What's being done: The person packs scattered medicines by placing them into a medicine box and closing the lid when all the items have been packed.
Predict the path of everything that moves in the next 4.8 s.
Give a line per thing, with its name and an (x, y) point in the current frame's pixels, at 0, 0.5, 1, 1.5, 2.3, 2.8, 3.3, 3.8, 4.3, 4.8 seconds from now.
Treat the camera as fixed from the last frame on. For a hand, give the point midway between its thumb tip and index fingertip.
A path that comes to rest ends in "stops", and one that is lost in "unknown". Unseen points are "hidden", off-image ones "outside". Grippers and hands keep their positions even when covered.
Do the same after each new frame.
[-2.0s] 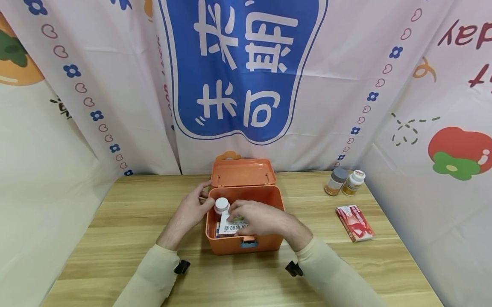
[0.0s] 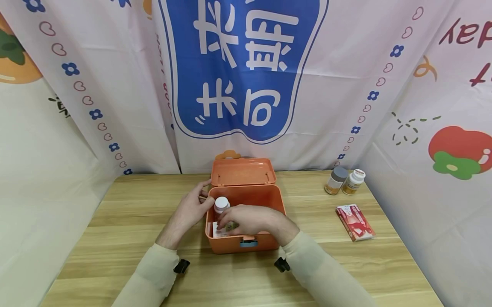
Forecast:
right hand: (216, 234) (221, 222) (228, 211) (236, 203) (249, 195) (255, 189) (264, 184) (277, 181) (290, 176) (301, 170)

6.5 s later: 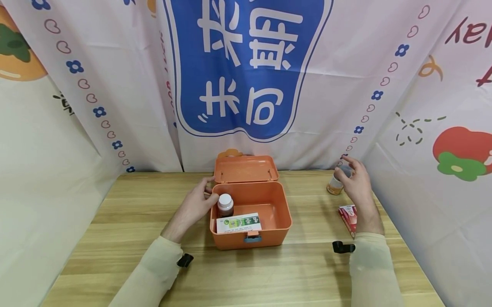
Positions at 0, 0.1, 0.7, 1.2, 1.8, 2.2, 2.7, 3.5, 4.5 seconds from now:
grey-capped medicine bottle: (338, 180) (338, 180) (340, 180) (341, 180) (338, 182) (335, 183) (334, 183) (329, 177) (319, 168)
right hand: (332, 162) (333, 163) (333, 165) (333, 167) (332, 172) (331, 175) (329, 175) (326, 168) (313, 162)

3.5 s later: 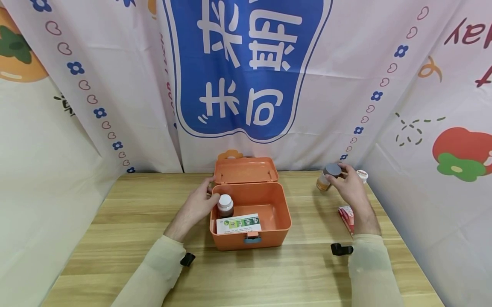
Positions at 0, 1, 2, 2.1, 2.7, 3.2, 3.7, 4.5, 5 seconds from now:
grey-capped medicine bottle: (328, 177) (317, 168) (302, 167) (300, 167) (288, 170) (279, 176) (272, 182) (261, 188) (254, 192)
right hand: (326, 169) (312, 162) (299, 162) (297, 162) (285, 165) (275, 171) (267, 176) (256, 184) (247, 188)

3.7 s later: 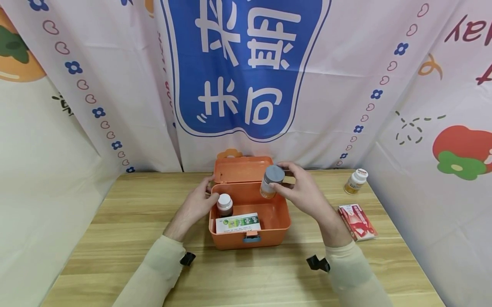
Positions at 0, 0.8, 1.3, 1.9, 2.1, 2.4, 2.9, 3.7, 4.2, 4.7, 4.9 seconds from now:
grey-capped medicine bottle: (271, 181) (260, 188) (253, 192) (247, 194) (245, 196) (243, 199) stops
right hand: (266, 176) (255, 183) (247, 188) (240, 191) (238, 193) (236, 196) (233, 203) (235, 199) (236, 195) (243, 187) (247, 185)

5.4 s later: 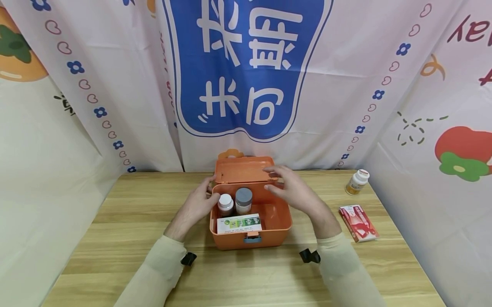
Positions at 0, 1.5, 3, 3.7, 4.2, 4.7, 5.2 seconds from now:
right hand: (257, 179) (279, 171) (322, 160) (343, 157) (355, 158) (361, 163) (359, 170)

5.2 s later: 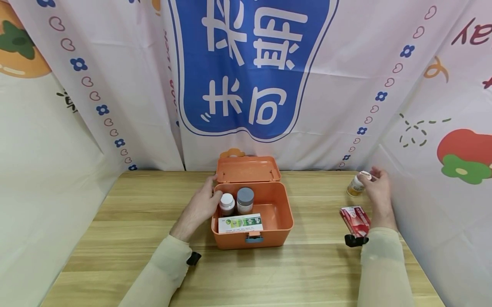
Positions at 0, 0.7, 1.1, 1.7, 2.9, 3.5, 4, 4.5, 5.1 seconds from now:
white pill bottle with yellow label: (358, 183) (359, 183) (358, 179) (351, 174) (331, 167) (319, 163) (311, 162) (299, 165) (286, 172)
right hand: (361, 171) (357, 177) (356, 171) (347, 166) (324, 159) (311, 157) (302, 156) (291, 158) (277, 166)

